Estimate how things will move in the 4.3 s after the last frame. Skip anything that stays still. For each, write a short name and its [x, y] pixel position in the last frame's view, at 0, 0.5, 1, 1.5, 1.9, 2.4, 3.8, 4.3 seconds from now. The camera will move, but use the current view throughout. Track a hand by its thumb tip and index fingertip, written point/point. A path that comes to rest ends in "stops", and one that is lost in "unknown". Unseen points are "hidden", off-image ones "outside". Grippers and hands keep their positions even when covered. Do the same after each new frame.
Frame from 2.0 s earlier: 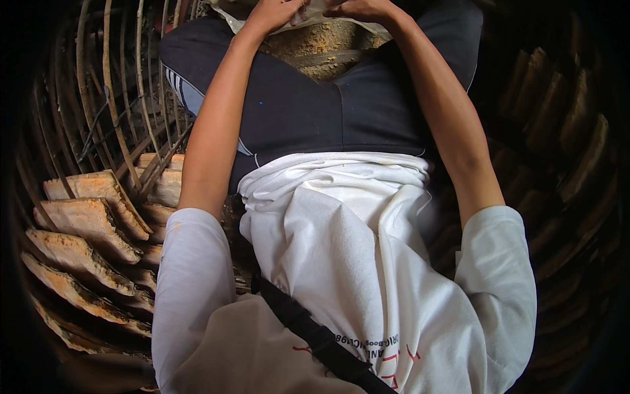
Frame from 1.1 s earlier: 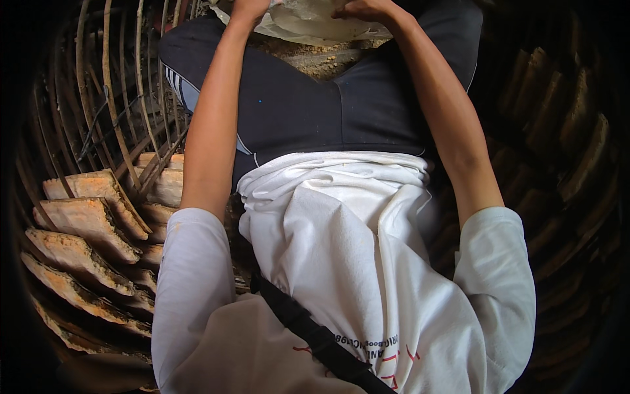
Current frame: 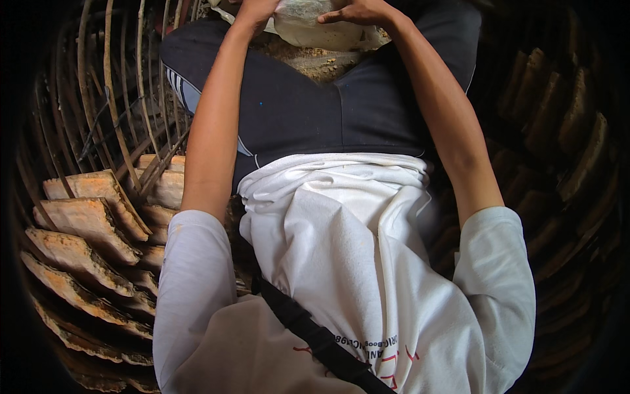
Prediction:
translucent plastic sheet: [310, 24] [307, 24] [300, 24] [293, 24] [291, 22] [291, 28] [288, 22] [295, 22]
left hand: outside outside outside outside [320, 4]/outside outside outside outside
right hand: [323, 15]/outside [341, 28]/[344, 19] [338, 9]/[343, 3] [340, 3]/outside [328, 5]/outside [319, 17]/outside [324, 12]/[323, 9] [319, 7]/[319, 9]

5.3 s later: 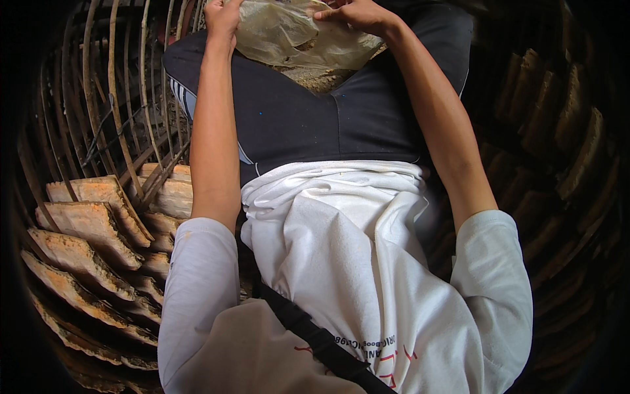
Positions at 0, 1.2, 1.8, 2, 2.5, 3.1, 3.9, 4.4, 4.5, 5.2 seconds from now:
translucent plastic sheet: [293, 34] [306, 53] [294, 41] [295, 47] [301, 43] [293, 29] outside outside outside outside
left hand: outside [304, 23]/[295, 20] [284, 5]/outside [304, 24]/[305, 10] [279, 14]/[274, 12] [235, 9]/[232, 13] outside outside outside outside
right hand: [315, 16]/[309, 13] [315, 31]/[324, 32] [328, 37]/[323, 32] [325, 28]/[320, 26] [342, 31]/[339, 32] [366, 19]/[363, 6] outside unknown

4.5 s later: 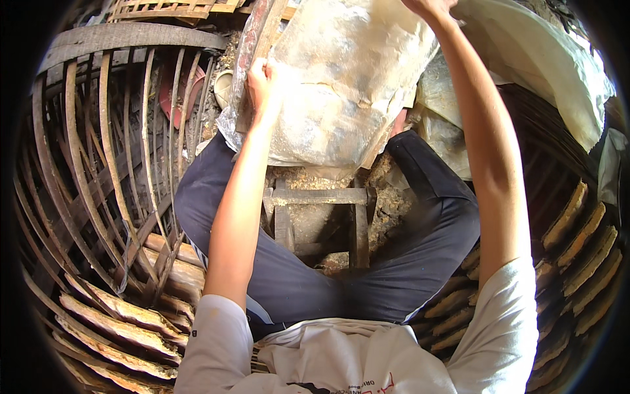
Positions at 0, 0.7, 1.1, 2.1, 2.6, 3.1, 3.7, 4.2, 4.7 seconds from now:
translucent plastic sheet: [340, 84] [328, 77] [328, 82] [347, 52] [335, 60] [346, 63] [359, 58] [353, 63] [354, 68]
left hand: [270, 63]/[270, 71] [253, 54]/[251, 55] [300, 76]/[289, 43] [315, 135]/[265, 101] [303, 132]/[271, 95] [284, 70]/[274, 55] [293, 63]/[288, 50] [278, 79]/[278, 61] [269, 89]/[272, 81]
right hand: outside [413, 10]/[424, 5] [396, 45]/[417, 24] [343, 45]/[338, 28] [357, 68]/[354, 44] [375, 103]/[395, 99] [391, 107]/[403, 103] [385, 108]/[390, 108] [388, 117]/[393, 114]

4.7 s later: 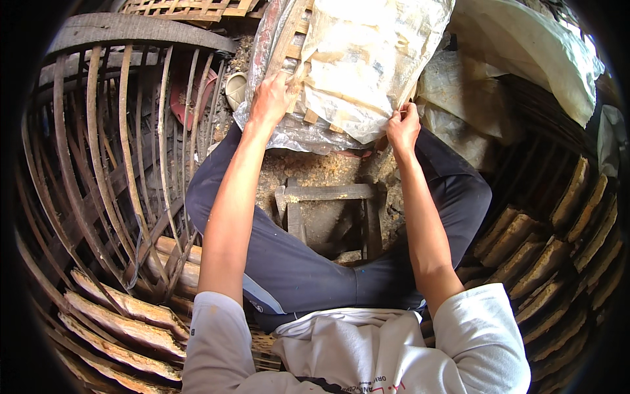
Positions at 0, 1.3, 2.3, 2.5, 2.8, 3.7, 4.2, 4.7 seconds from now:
translucent plastic sheet: [362, 64] [349, 63] [342, 67] [342, 63] [334, 65] stops
woven bamboo tray: hidden hidden hidden hidden hidden [271, 338] [259, 329] [260, 323]
left hand: [283, 87]/[285, 80] [322, 90]/[316, 61] [292, 119]/[248, 104] [280, 122]/[251, 116] [272, 120]/[251, 112] [278, 313]/[272, 323] [277, 311]/[262, 318] [266, 302]/[255, 310]
right hand: [395, 111]/[399, 108] [380, 72]/[387, 51] [367, 57]/[369, 35] [382, 74]/[386, 46] [395, 114]/[399, 84] [380, 149]/[368, 143] [374, 161]/[367, 147] [367, 164]/[360, 149]

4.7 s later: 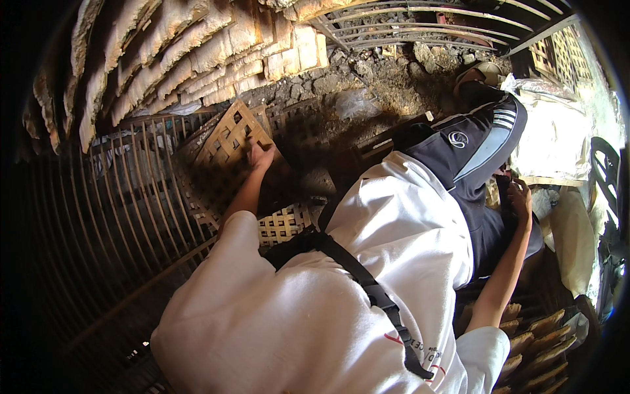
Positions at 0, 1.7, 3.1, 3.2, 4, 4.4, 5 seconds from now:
woven bamboo tray: [236, 153] [251, 149] [602, 94] [597, 101] [544, 137] [550, 141] [550, 141]
left hand: [274, 148]/[251, 138] [224, 179]/[229, 165] unknown
right hand: [505, 181]/[508, 172] [505, 172]/[505, 169] [569, 201]/[561, 181] [568, 203]/[560, 184] [534, 179]/[521, 177] [560, 196]/[563, 208] [497, 226]/[508, 233]

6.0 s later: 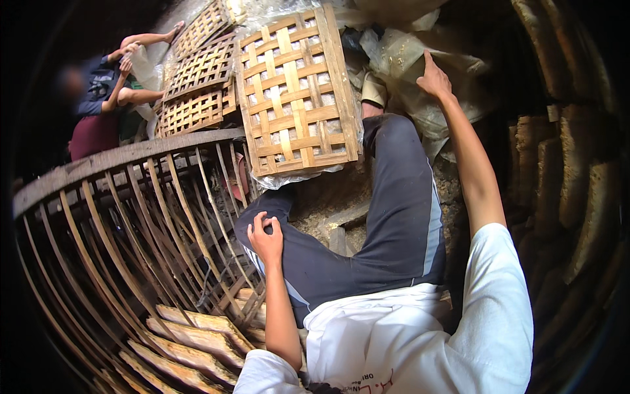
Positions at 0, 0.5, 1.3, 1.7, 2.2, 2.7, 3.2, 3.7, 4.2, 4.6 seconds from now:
yellowish plastic sheet: [418, 64] [329, 166] [266, 319] [271, 353] [286, 350] [291, 339] [286, 341] [268, 332] [275, 319] [270, 320]
left hand: [273, 220]/[265, 214] [294, 209]/[282, 200] [314, 204]/[303, 192] [327, 234]/[324, 220] [333, 231]/[332, 222] [329, 225]/[322, 210] [319, 223]/[311, 216] [308, 212]/[300, 209] [302, 211]/[291, 205] [295, 215]/[285, 207]
right hand: [421, 79]/[427, 49] [427, 92]/[425, 38] [336, 218]/[331, 192] [344, 234]/[326, 210] [344, 232]/[343, 221] [343, 224]/[346, 215] [341, 223]/[338, 216] [343, 219]/[339, 214] [345, 206]/[340, 204] [344, 204]/[341, 193]

